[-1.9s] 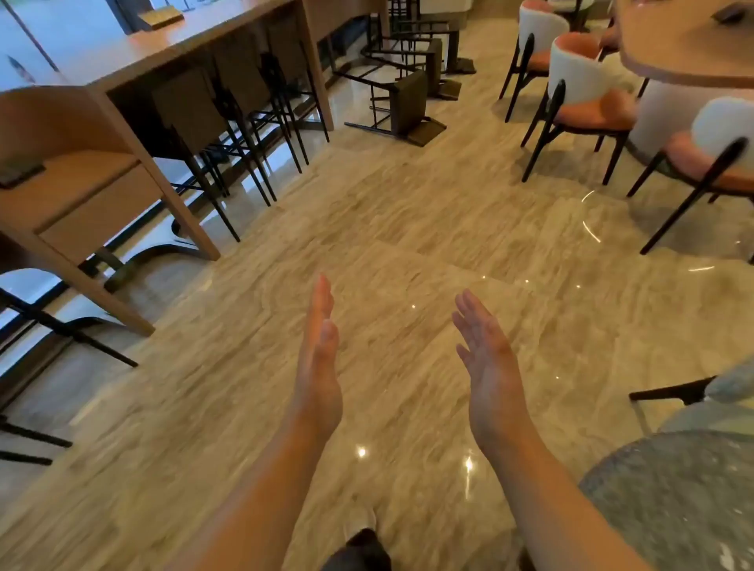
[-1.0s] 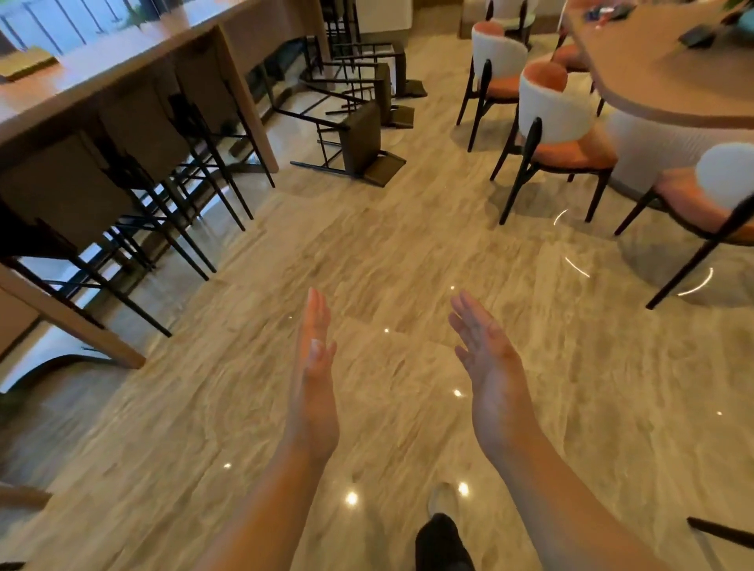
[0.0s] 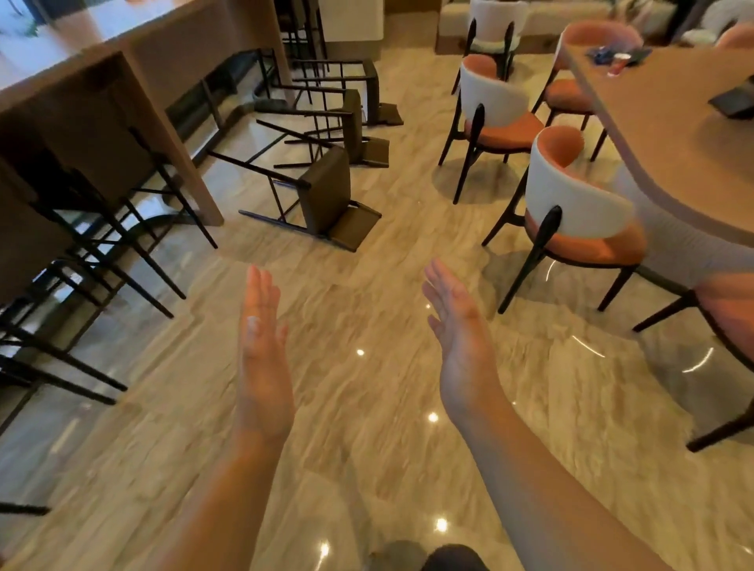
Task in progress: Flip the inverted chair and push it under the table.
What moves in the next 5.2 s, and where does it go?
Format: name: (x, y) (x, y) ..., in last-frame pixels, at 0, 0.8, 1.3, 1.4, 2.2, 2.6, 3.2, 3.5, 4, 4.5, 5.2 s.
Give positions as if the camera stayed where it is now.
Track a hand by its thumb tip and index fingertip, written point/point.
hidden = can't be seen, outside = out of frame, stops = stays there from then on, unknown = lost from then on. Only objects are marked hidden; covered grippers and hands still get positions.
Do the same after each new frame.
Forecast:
brown bar stool with black legs: (320, 193) (320, 193) (320, 193) (320, 193) (320, 193) (320, 193) (315, 210) (315, 210) (315, 210) (306, 178) (266, 110)
left hand: (260, 308)/(259, 261) (345, 70)/(332, 77) (335, 20)/(328, 27) (333, 19)/(325, 25) (342, 118)/(325, 118) (357, 201)/(340, 196) (364, 237)/(351, 224) (365, 239)/(355, 228) (364, 239)/(354, 226) (354, 203)/(347, 196) (307, 123)/(300, 116)
right hand: (450, 286)/(425, 254) (412, 61)/(404, 66) (382, 13)/(378, 22) (375, 12)/(371, 18) (338, 115)/(332, 110) (351, 194)/(344, 187) (368, 229)/(354, 223) (369, 230)/(356, 223) (369, 230)/(357, 228) (360, 192)/(350, 193) (311, 107)/(302, 109)

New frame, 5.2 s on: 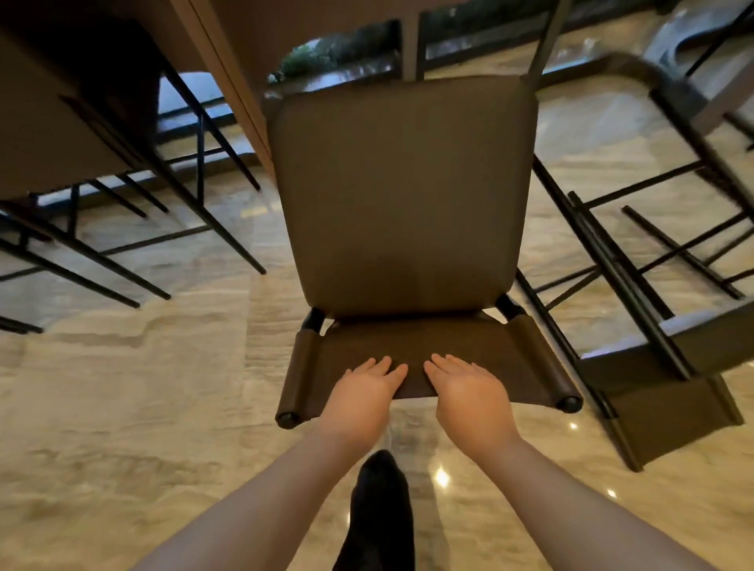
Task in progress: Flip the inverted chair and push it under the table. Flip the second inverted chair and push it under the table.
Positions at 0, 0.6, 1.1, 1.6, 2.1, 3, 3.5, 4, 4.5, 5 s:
brown bar stool with black legs: (406, 224) (396, 116) (389, 59) (389, 57) (373, 65) (389, 76) (397, 72) (395, 64) stops
left hand: (374, 401)/(403, 353) (350, 172)/(388, 140) (344, 22)/(380, 23) outside outside outside outside outside unknown
right hand: (440, 386)/(421, 353) (421, 173)/(405, 160) (416, 14)/(404, 29) outside outside outside outside outside unknown

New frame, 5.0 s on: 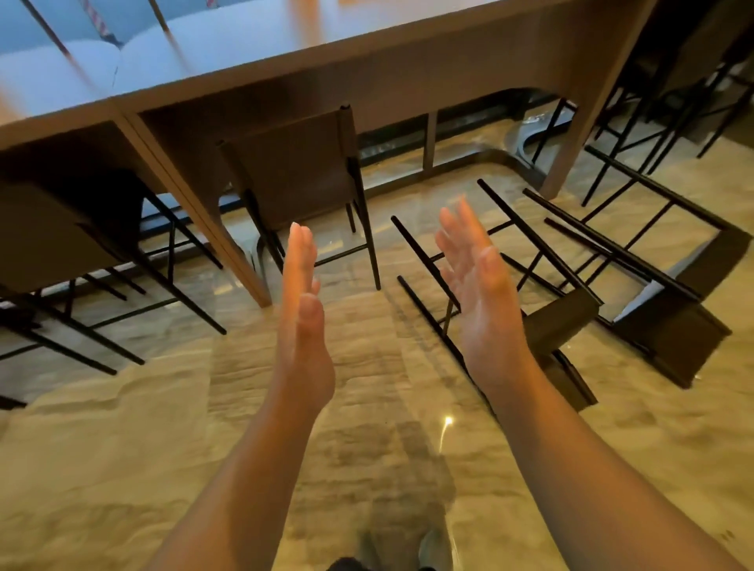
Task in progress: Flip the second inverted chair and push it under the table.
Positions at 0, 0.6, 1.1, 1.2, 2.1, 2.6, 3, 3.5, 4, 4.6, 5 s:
brown bar stool with black legs: (548, 324) (548, 324) (548, 324) (548, 324) (548, 324) (548, 324) (548, 324) (548, 324) (536, 360) (563, 287) (538, 184)
left hand: (319, 280)/(306, 219) outside/(457, 483) outside outside outside/(720, 200) (724, 329)/(668, 295) (575, 427)/(559, 392) (545, 441)/(540, 407) (546, 430)/(541, 418) (569, 389)/(563, 367) (547, 281)/(545, 257)
right hand: (474, 246)/(452, 197) outside outside outside outside (719, 293)/(697, 256) (590, 404)/(575, 367) (570, 421)/(551, 400) (568, 426)/(550, 413) (594, 368)/(575, 362) (582, 261)/(560, 255)

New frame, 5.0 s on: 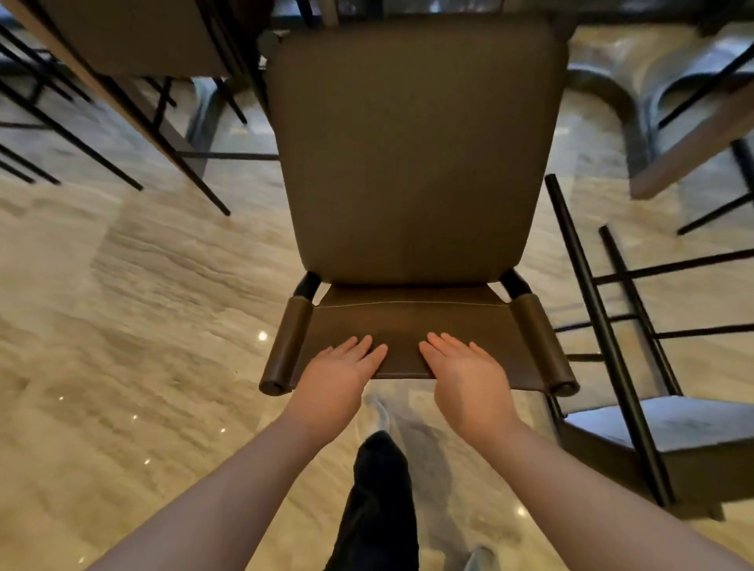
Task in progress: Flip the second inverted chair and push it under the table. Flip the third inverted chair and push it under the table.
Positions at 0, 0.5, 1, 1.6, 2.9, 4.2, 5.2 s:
brown bar stool with black legs: (412, 188) (404, 33) outside outside outside (406, 18) (406, 18)
left hand: (354, 370)/(386, 329) (341, 198)/(388, 154) outside outside outside unknown
right hand: (444, 371)/(423, 337) (441, 193)/(425, 160) outside outside outside unknown

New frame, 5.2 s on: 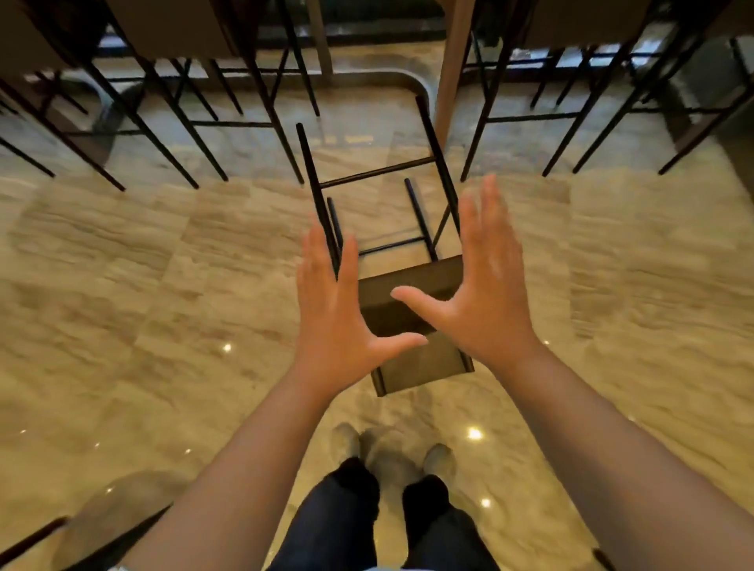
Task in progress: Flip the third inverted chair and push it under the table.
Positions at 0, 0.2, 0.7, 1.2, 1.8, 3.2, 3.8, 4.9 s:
brown bar stool with black legs: (410, 292) (410, 292) (410, 292) (400, 286) (395, 279) (346, 5) outside outside
left hand: (424, 332)/(349, 230) (427, 357)/(381, 272) (411, 380)/(404, 349) (415, 388)/(414, 365) (402, 389)/(411, 369) (324, 26)/(342, 24) outside outside
right hand: (395, 283)/(466, 187) (419, 339)/(456, 260) (436, 387)/(439, 350) (423, 391)/(425, 371) (430, 388)/(428, 373) (374, 13)/(377, 25) outside outside

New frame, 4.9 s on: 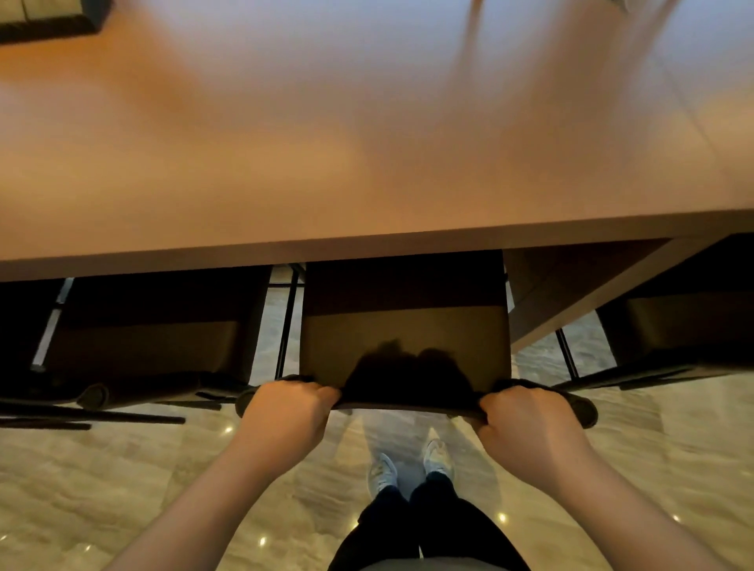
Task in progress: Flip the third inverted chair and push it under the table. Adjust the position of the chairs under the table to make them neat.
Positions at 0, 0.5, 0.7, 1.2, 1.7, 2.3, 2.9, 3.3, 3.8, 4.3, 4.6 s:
brown bar stool with black legs: (405, 332) (405, 324) (405, 325) (331, 331) (306, 337) (319, 340) (324, 342) (339, 340) stops
left hand: (310, 430)/(323, 422) (318, 416)/(330, 409) (342, 400)/(349, 390) (138, 417)/(160, 367) (145, 395)/(151, 389) (169, 379)/(184, 330) (161, 380)/(164, 368) (162, 377)/(163, 365) (164, 378)/(169, 363) (159, 384)/(164, 372) (162, 386)/(173, 365)
right hand: (475, 414)/(493, 430) (472, 387)/(495, 398) (460, 393)/(466, 389) (233, 403)/(240, 360) (256, 390)/(254, 386) (250, 380)/(247, 369) (260, 377)/(251, 382) (279, 370)/(273, 368) (279, 384)/(270, 381) (270, 376)/(267, 375) (274, 380)/(268, 377)

